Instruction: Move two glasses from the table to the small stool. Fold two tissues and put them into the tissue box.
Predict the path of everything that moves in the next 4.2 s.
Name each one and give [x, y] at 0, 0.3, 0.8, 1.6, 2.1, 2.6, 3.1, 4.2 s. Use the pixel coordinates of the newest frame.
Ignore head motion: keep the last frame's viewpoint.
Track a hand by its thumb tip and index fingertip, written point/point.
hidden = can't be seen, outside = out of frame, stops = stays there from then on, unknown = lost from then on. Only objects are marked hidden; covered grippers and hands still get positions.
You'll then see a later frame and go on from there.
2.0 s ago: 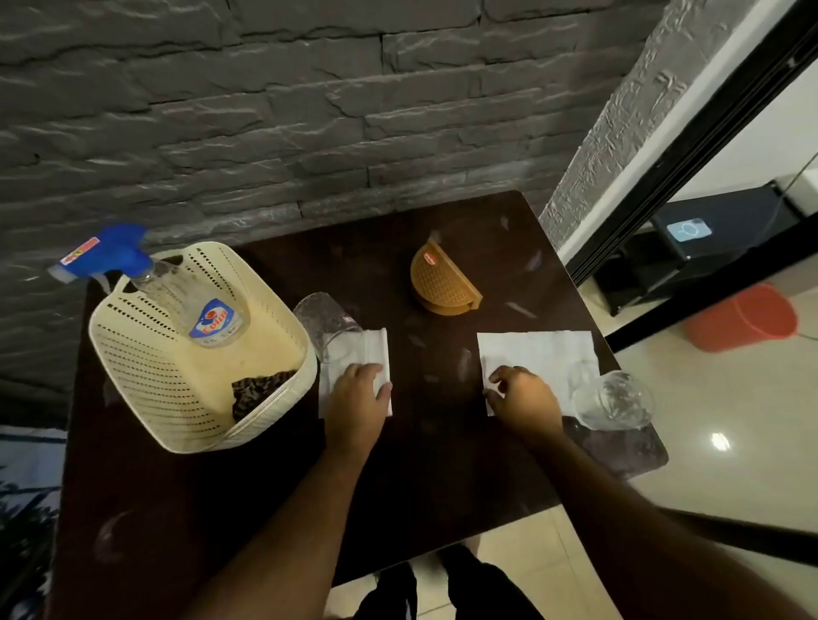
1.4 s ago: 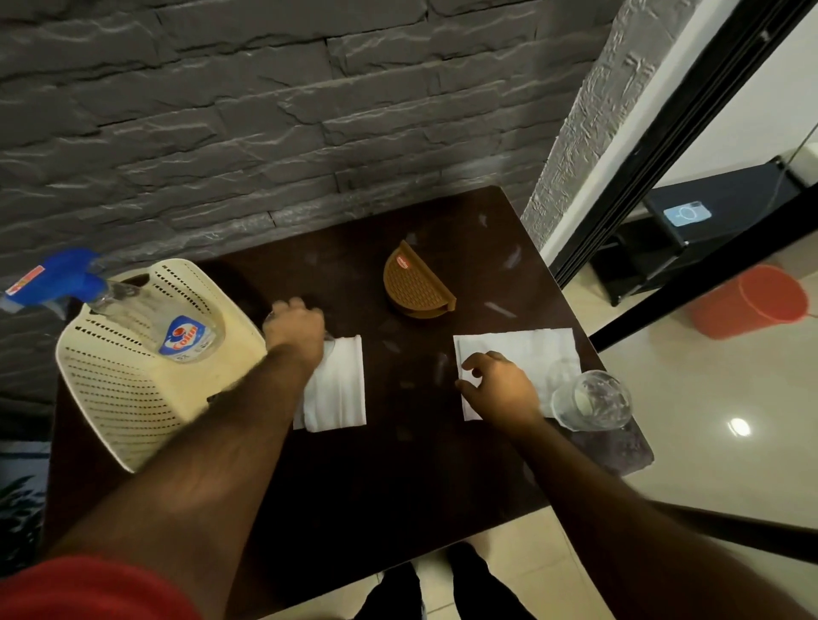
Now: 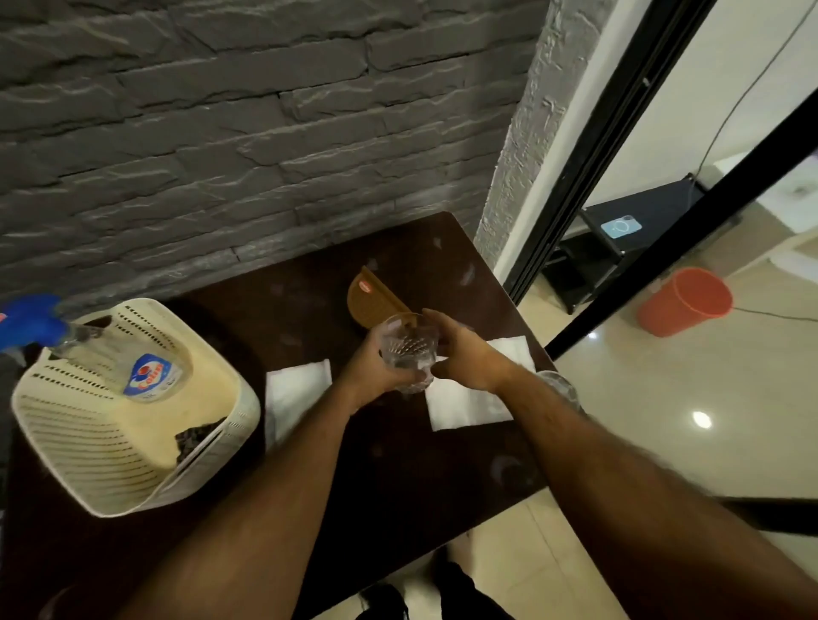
clear drinking glass: [409, 348] [448, 348] [424, 367] outside outside outside outside hidden
clear drinking glass: [559, 390] [539, 403] [508, 367] outside outside outside outside hidden
left hand: [429, 377]/[400, 324] [472, 384]/[433, 333] [454, 395]/[404, 354] outside outside outside outside [230, 578]/[214, 556]
right hand: [429, 376]/[425, 314] [520, 416]/[532, 348] [515, 405]/[515, 340] outside outside outside outside [305, 503]/[300, 454]

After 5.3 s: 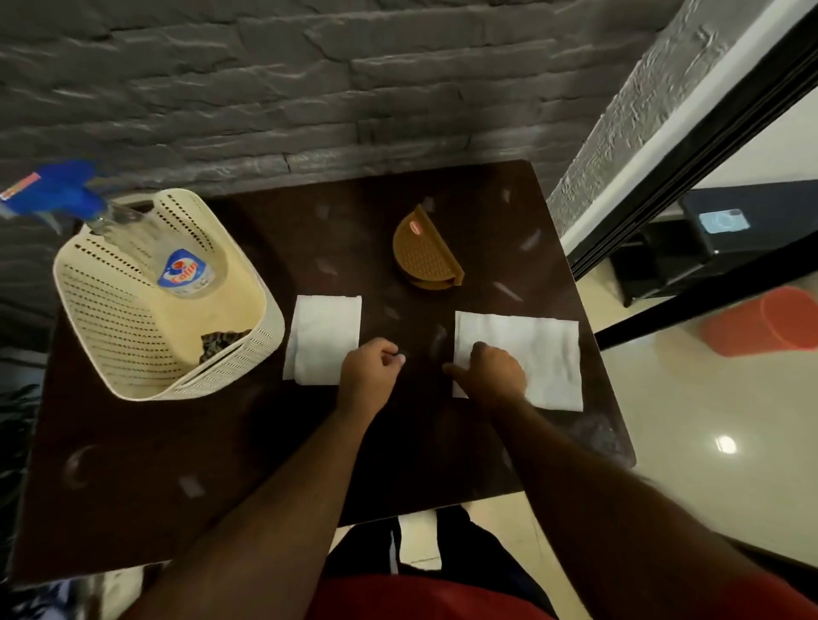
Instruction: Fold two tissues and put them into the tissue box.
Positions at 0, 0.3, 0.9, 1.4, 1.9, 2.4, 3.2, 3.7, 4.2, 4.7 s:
white paper tissue: [322, 339] [324, 331] [312, 302] [389, 314] [422, 367] [415, 371] [420, 358] [449, 347] [452, 368] [442, 370]
white paper tissue: [524, 358] [529, 355] [416, 366] [404, 385] [404, 385] [434, 413] [444, 369] [455, 348] [457, 367] [446, 369]
left hand: [396, 354]/[389, 347] [356, 350]/[334, 344] [320, 324]/[315, 325] [371, 305]/[380, 295] [376, 375]/[343, 374] [372, 375]/[354, 382] [385, 373]/[371, 365] [470, 364]/[464, 357] [440, 370]/[442, 350] [433, 402]/[431, 344]
right hand: [447, 366]/[471, 365] [468, 364]/[472, 362] [349, 377]/[359, 379] [402, 285]/[390, 302] [460, 363]/[467, 355] [453, 378]/[460, 367] [406, 388]/[406, 362] [456, 330]/[454, 357] [475, 352]/[482, 344] [447, 383]/[455, 332]

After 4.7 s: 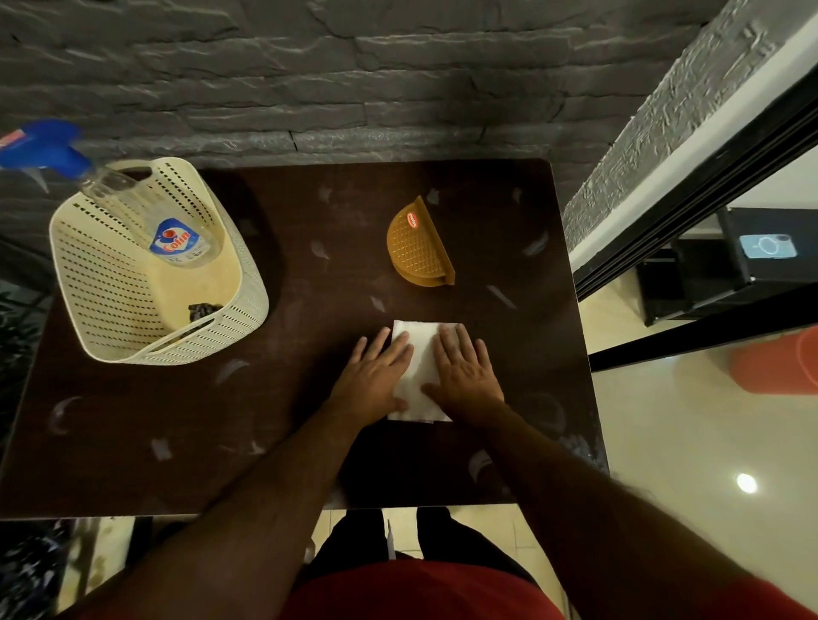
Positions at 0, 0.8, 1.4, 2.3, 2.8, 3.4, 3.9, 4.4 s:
white paper tissue: [421, 369] [424, 370] [431, 339] [346, 388] [346, 388] [346, 388] [348, 397] [390, 246]
white paper tissue: [421, 369] [424, 370] [431, 340] [346, 388] [346, 388] [346, 388] [348, 397] [390, 246]
brown semicircular tissue holder: [419, 244] [419, 244] [419, 244] [411, 242] [404, 278] [397, 279] stops
left hand: [405, 401]/[412, 342] [403, 354]/[373, 331] [418, 327]/[417, 324] [334, 318]/[329, 304] [373, 292]/[369, 260] [360, 331]/[350, 314] [378, 346]/[368, 345] [366, 223]/[366, 219]
right hand: [422, 383]/[439, 333] [450, 359]/[462, 342] [437, 333]/[438, 332] [450, 270]/[447, 253] [445, 301]/[436, 288] [466, 292]/[465, 290] [357, 365]/[375, 335] [413, 239]/[408, 231]

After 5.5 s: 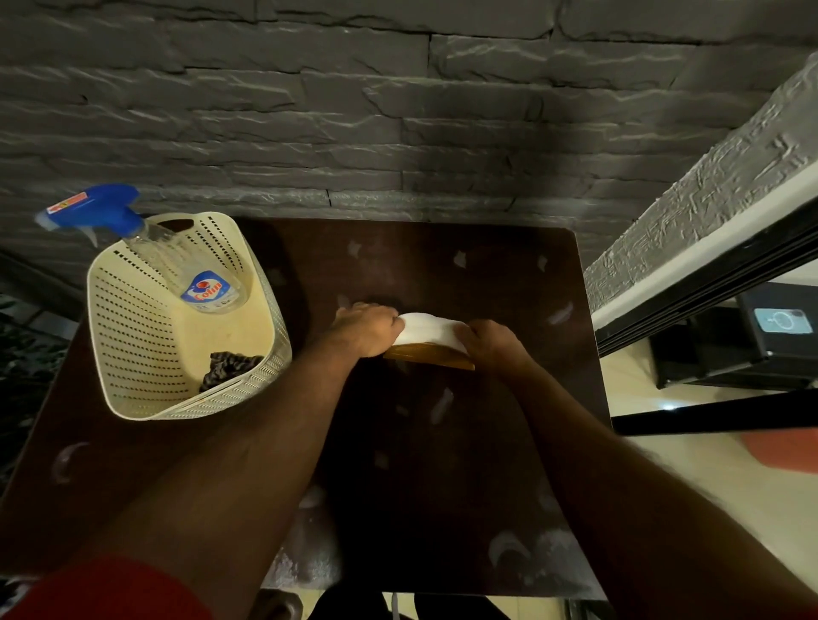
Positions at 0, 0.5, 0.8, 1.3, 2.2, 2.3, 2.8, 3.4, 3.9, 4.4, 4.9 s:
white paper tissue: [429, 331] [431, 339] [434, 334] [432, 345] [435, 341] [434, 340] [430, 342] [385, 368] [145, 577] outside outside
white paper tissue: [429, 331] [431, 339] [434, 334] [432, 345] [435, 341] [434, 340] [430, 342] [385, 368] [145, 577] outside outside
brown semicircular tissue holder: [431, 355] [431, 355] [433, 351] [433, 359] [433, 359] [431, 360] [430, 360] [390, 392] [152, 617] outside outside
left hand: [400, 317]/[392, 324] [396, 326]/[391, 325] [419, 339]/[419, 328] [409, 348]/[412, 339] [400, 337]/[404, 330] [398, 341]/[399, 329] [410, 363]/[410, 327] [365, 379]/[356, 344] [180, 546]/[164, 500] outside outside
right hand: [457, 326]/[464, 343] [474, 334]/[469, 317] [437, 349]/[448, 324] [453, 355]/[455, 342] [469, 349]/[472, 341] [473, 349]/[475, 338] [449, 360]/[448, 329] [412, 369]/[401, 336] [233, 524]/[215, 477] outside outside

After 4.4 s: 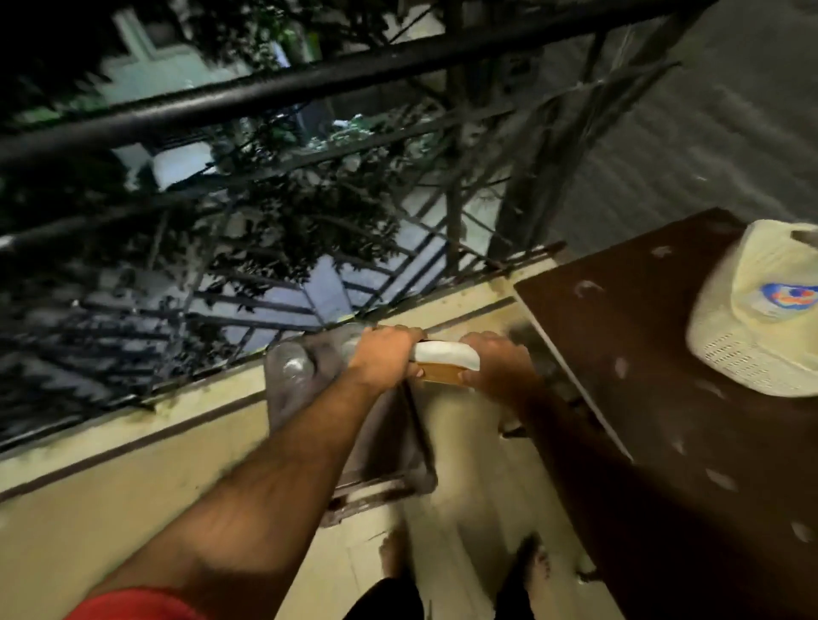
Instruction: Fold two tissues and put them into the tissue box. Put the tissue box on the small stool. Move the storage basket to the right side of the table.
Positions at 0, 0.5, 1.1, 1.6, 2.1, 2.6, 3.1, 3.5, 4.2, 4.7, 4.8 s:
white paper tissue: [446, 354] [310, 400] [312, 404] [317, 410] hidden hidden hidden hidden hidden hidden hidden
white paper tissue: [446, 354] [310, 400] [312, 404] [317, 410] hidden hidden hidden hidden hidden hidden hidden
brown semicircular tissue holder: [442, 372] [317, 414] [316, 415] [322, 420] hidden hidden hidden hidden hidden hidden hidden
cream perforated storage basket: [760, 309] [760, 309] [760, 309] [760, 309] [760, 309] [760, 309] [779, 309] [772, 304] outside outside outside
clear spray bottle with blue nozzle: [792, 279] [792, 279] [792, 279] [792, 279] [792, 279] [792, 279] [812, 271] [812, 271] outside outside outside
dark checkered rag: [735, 346] [735, 346] [735, 346] [735, 346] [735, 346] [735, 346] [734, 354] [720, 345] outside outside outside
left hand: [415, 373]/[417, 343] [310, 421]/[304, 400] [315, 427]/[304, 396] [458, 351]/[449, 329] [806, 382]/[799, 349] [801, 298]/[787, 275] [735, 274]/[727, 256] [729, 255]/[736, 245] outside outside outside
right hand: [453, 382]/[457, 349] [336, 405]/[337, 379] [337, 418]/[338, 382] [485, 357]/[492, 332] outside outside outside outside outside outside outside

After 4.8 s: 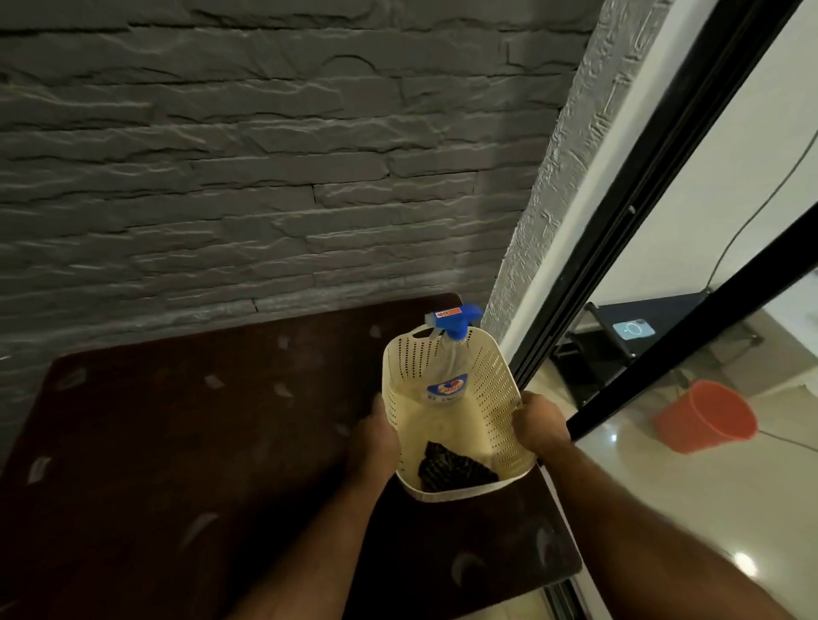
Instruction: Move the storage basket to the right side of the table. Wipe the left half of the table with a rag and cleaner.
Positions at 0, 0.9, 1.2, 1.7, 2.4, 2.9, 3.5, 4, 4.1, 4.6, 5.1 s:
clear spray bottle with blue nozzle: [449, 360] [449, 361] [450, 359] [457, 286] [300, 373] [155, 472] [146, 471] [163, 537] [193, 532] outside outside
dark checkered rag: [452, 469] [473, 476] [471, 473] [435, 382] [205, 416] outside outside outside outside outside outside
left hand: [389, 420]/[384, 394] [451, 467]/[445, 439] [457, 458]/[449, 430] [418, 351]/[418, 358] [185, 402]/[184, 403] outside outside outside outside outside outside
right hand: [520, 415]/[511, 408] [448, 366]/[451, 343] [448, 363]/[453, 343] [442, 274]/[452, 260] [227, 351]/[232, 321] [70, 447]/[79, 425] [64, 448]/[80, 419] [50, 540]/[68, 499] [83, 536]/[101, 495] outside outside

